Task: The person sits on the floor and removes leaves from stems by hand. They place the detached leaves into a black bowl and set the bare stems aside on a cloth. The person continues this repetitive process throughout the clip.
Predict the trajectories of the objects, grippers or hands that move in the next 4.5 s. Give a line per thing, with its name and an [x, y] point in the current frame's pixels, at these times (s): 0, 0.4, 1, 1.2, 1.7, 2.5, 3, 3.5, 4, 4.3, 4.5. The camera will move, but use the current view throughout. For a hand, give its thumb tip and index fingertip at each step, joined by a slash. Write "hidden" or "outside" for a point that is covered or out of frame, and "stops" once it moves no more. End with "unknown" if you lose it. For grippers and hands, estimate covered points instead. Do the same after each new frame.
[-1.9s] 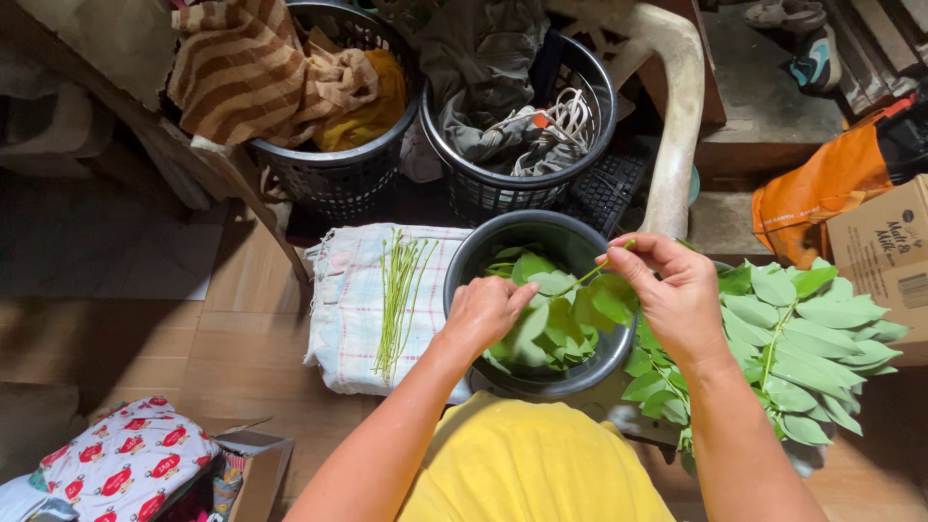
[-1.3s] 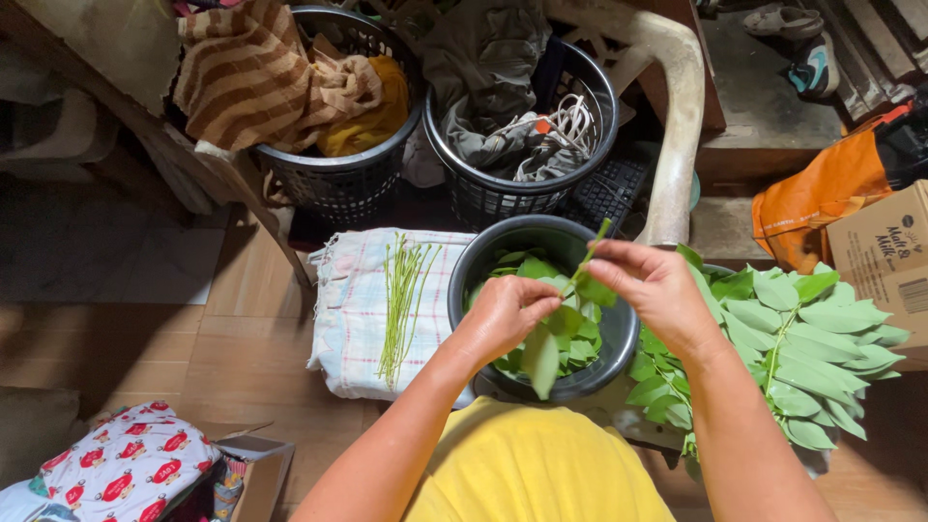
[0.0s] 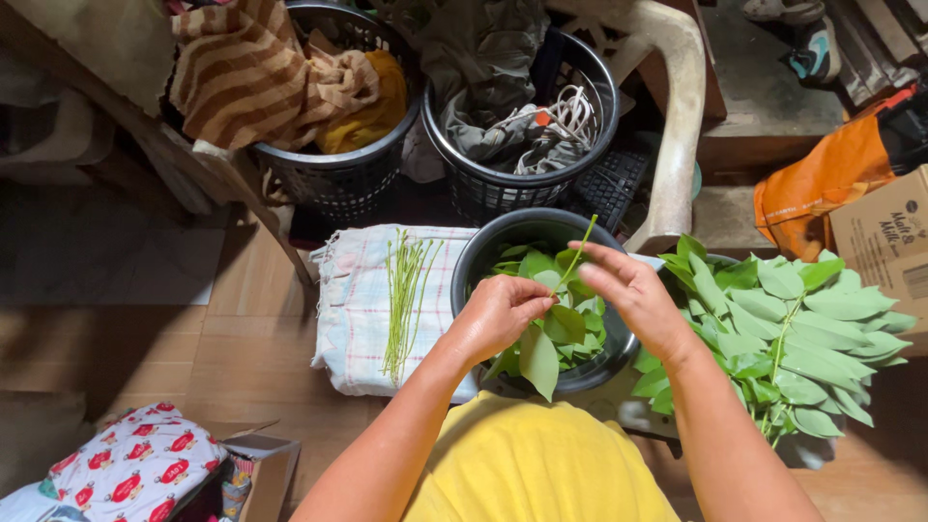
leafy green stem: [560, 287] [560, 290] [559, 296] [549, 294] [559, 282] [563, 278] [542, 258] [571, 273] [576, 274] stops
left hand: [549, 301]/[550, 298] [550, 302]/[550, 295] [539, 317]/[543, 306] [533, 310]/[536, 298] [546, 298]/[546, 288] [553, 285]/[557, 285] [541, 267]/[552, 267] [563, 315]/[568, 284] [553, 296]/[556, 291] [554, 294]/[555, 290] [542, 288]/[543, 289]
right hand: [586, 275]/[574, 253] [571, 293]/[568, 291] [577, 288]/[583, 284] [582, 287]/[584, 285] [595, 286]/[582, 271] [569, 279]/[572, 278] [606, 285]/[599, 268] [570, 260]/[569, 258] [576, 266]/[573, 261] [572, 268]/[573, 261] [581, 258]/[581, 251]

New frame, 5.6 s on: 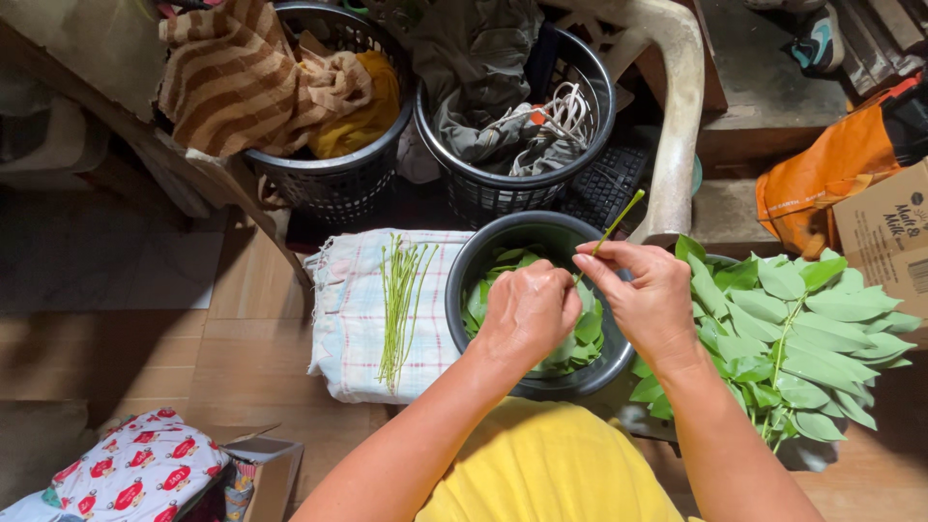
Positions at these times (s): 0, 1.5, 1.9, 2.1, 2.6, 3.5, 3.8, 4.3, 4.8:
leafy green stem: [583, 267] [576, 265] [573, 265] [571, 267] [586, 249] [595, 237] [618, 244] [596, 242] [575, 246]
left hand: [575, 288]/[567, 287] [565, 308]/[562, 300] [560, 303]/[562, 299] [554, 300]/[553, 295] [524, 289]/[528, 275] [539, 290]/[538, 288] [512, 297]/[513, 291] [562, 313]/[561, 300] [539, 303]/[536, 298]
right hand: [582, 261]/[586, 247] [575, 276]/[570, 262] [570, 276]/[565, 271] [564, 274]/[560, 268] [576, 266]/[572, 261] [580, 256]/[577, 249] [610, 255]/[603, 245] [590, 254]/[585, 246] [565, 269]/[564, 258]

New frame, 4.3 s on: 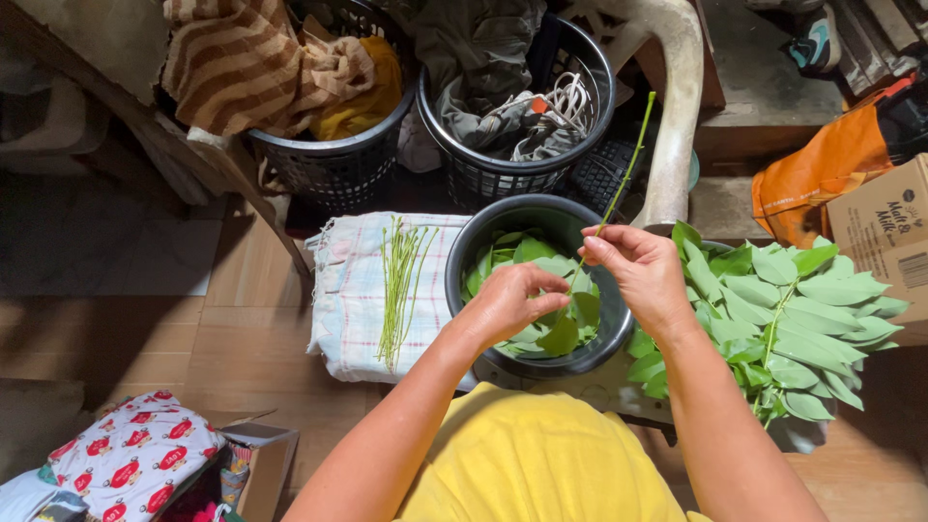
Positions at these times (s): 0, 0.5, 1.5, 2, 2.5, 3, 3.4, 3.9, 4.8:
leafy green stem: [599, 231] [578, 234] [613, 223] [599, 223] [643, 216] [644, 218] [620, 239] [648, 229] [399, 293]
left hand: [563, 300]/[562, 288] [541, 291]/[538, 286] [573, 300]/[552, 287] [546, 289]/[543, 296] [513, 298]/[510, 285] [563, 311]/[561, 305] [537, 298]/[536, 300] [547, 328]/[546, 307] [405, 287]/[401, 293]
right hand: [593, 242]/[587, 235] [567, 256]/[566, 246] [589, 247]/[592, 239] [579, 246]/[585, 239] [618, 239]/[615, 232] [619, 240]/[615, 233] [589, 268]/[587, 261] [618, 274]/[619, 257] [495, 321]/[494, 311]

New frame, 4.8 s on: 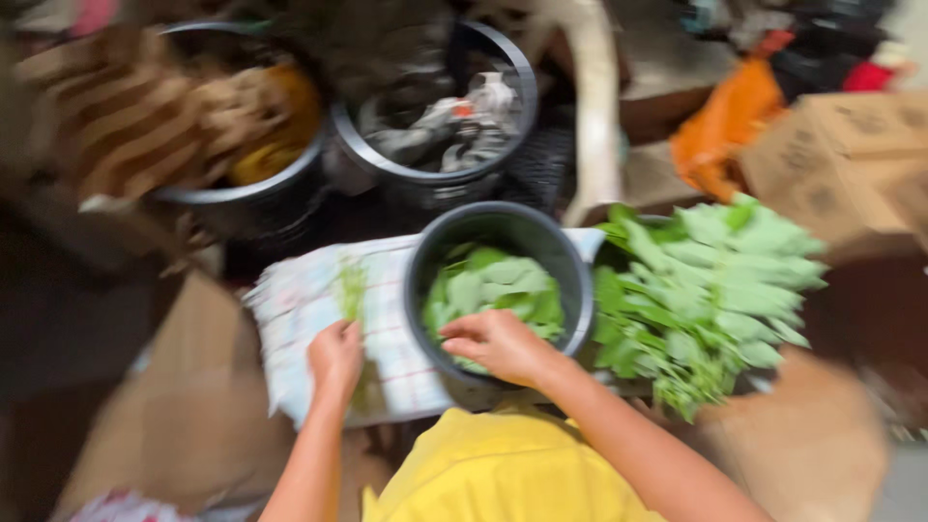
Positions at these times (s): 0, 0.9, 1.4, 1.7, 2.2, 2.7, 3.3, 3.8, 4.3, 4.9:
leafy green stem: [721, 283] [703, 290] [731, 282] [720, 276] [677, 270] [698, 199] [588, 256] [541, 303] [514, 296] [517, 299]
left hand: [356, 323]/[353, 329] [476, 291]/[479, 271] [567, 326]/[582, 319] [569, 340]/[585, 323] [560, 339]/[577, 316] [558, 302]/[569, 276] [578, 299]/[601, 244] [554, 289]/[568, 268] [534, 286]/[534, 283] [489, 282]/[489, 270]
right hand: [448, 347]/[446, 334] [683, 354]/[700, 358] [751, 357]/[752, 362] [749, 350]/[752, 357] [710, 337]/[711, 344] [716, 282]/[704, 284] [663, 294]/[657, 306] [605, 282]/[596, 270] [574, 274]/[572, 257] [576, 266]/[582, 259]

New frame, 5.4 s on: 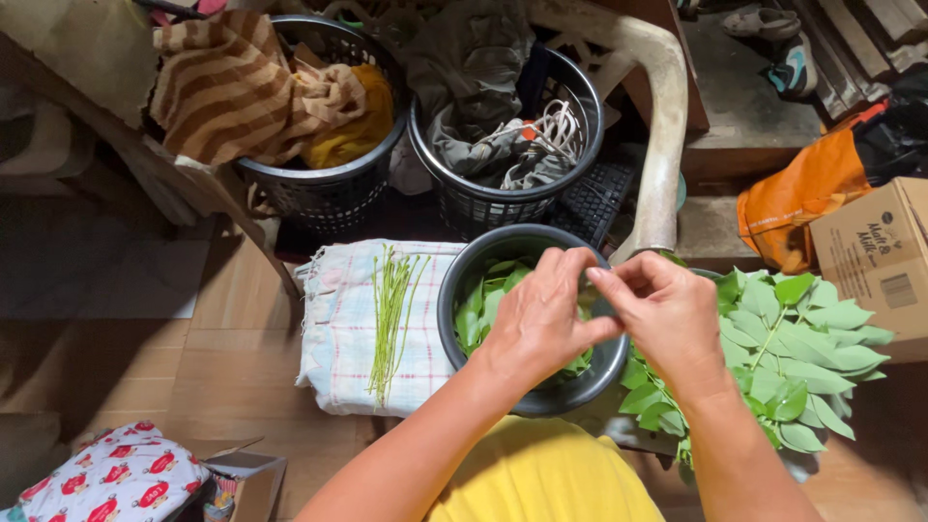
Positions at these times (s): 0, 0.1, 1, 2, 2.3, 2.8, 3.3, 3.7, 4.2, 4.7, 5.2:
left hand: [612, 324]/[587, 272] [604, 304]/[590, 274] [564, 295]/[579, 276] [535, 289]/[522, 284] [583, 311]/[582, 282] [573, 295]/[576, 284] [563, 305]/[562, 305] [522, 288]/[516, 300] [554, 312]/[544, 302] [548, 325]/[545, 316] [532, 309]/[532, 305]
right hand: [599, 277]/[609, 280] [595, 280]/[603, 281] [585, 280]/[586, 270] [632, 269]/[631, 256] [617, 277]/[615, 264] [583, 299]/[587, 289] [581, 283]/[586, 282] [602, 283]/[602, 283] [603, 284]/[603, 282] [574, 289]/[576, 284] [581, 293]/[583, 292]

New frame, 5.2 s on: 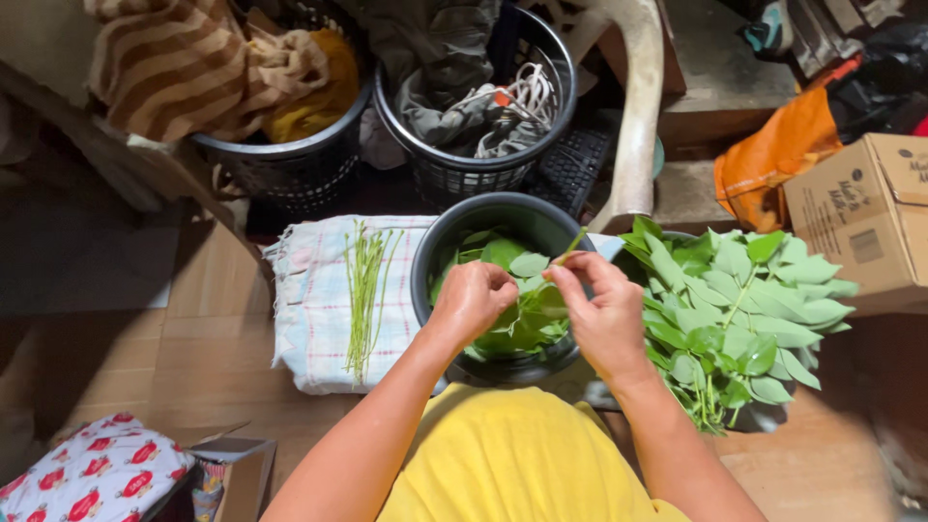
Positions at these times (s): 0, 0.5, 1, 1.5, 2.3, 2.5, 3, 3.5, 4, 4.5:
leafy green stem: [534, 290] [544, 287] [546, 273] [554, 277] [547, 274] [553, 281] [574, 277] [560, 274] [564, 271] [573, 272]
left hand: [510, 287]/[510, 283] [551, 295]/[532, 275] [545, 278]/[536, 284] [491, 276]/[486, 275] [549, 283]/[542, 286] [538, 279]/[541, 278] [483, 277]/[477, 280] [530, 291]/[536, 288] [505, 276]/[509, 274] [530, 302]/[515, 284]
right hand: [557, 269]/[558, 268] [566, 266]/[572, 264] [556, 262]/[564, 257] [595, 252]/[596, 245] [555, 275]/[559, 264] [565, 268]/[565, 255] [599, 256]/[595, 238] [562, 272]/[562, 255] [560, 276]/[562, 267] [574, 271]/[573, 267]

